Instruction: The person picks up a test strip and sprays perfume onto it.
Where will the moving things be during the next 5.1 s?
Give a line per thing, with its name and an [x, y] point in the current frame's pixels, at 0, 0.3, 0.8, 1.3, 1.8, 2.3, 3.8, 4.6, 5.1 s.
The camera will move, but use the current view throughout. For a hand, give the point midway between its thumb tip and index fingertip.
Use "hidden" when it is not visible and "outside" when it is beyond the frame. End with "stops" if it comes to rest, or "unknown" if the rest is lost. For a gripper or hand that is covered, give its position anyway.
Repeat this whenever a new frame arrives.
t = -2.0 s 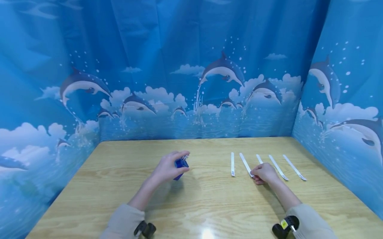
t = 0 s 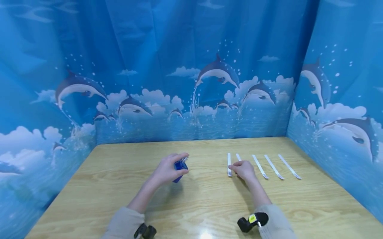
white paper test strip: [229, 165] [229, 165] [224, 165] [222, 166] [223, 165] [220, 162] [211, 168] stops
right hand: [231, 167] [230, 171] [232, 172] [233, 173] [232, 173] [228, 169] [218, 174] stops

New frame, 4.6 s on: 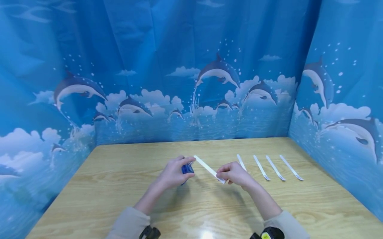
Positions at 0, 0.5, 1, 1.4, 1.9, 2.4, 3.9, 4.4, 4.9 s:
blue perfume bottle: [187, 171] [186, 170] [185, 168] [185, 168] [185, 168] [183, 167] [165, 165] [155, 164] [148, 165]
white paper test strip: [209, 169] [210, 169] [211, 169] [211, 169] [210, 169] [212, 170] [219, 167] [226, 161] [228, 155]
left hand: [195, 167] [194, 165] [193, 161] [193, 162] [193, 163] [191, 162] [167, 158] [159, 157] [149, 158]
right hand: [216, 176] [217, 176] [219, 176] [218, 176] [217, 176] [219, 176] [226, 174] [231, 168] [232, 163]

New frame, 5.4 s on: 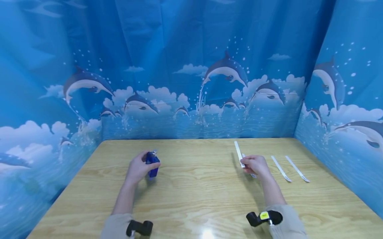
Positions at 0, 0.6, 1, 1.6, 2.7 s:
blue perfume bottle: [153, 164] [155, 166] [155, 168] [156, 172] [154, 172]
white paper test strip: [239, 155] [238, 161] [235, 163] [232, 164] [232, 165]
left hand: [153, 157] [155, 159] [155, 162] [156, 165] [153, 168]
right hand: [241, 161] [240, 165] [237, 168] [235, 172] [235, 174]

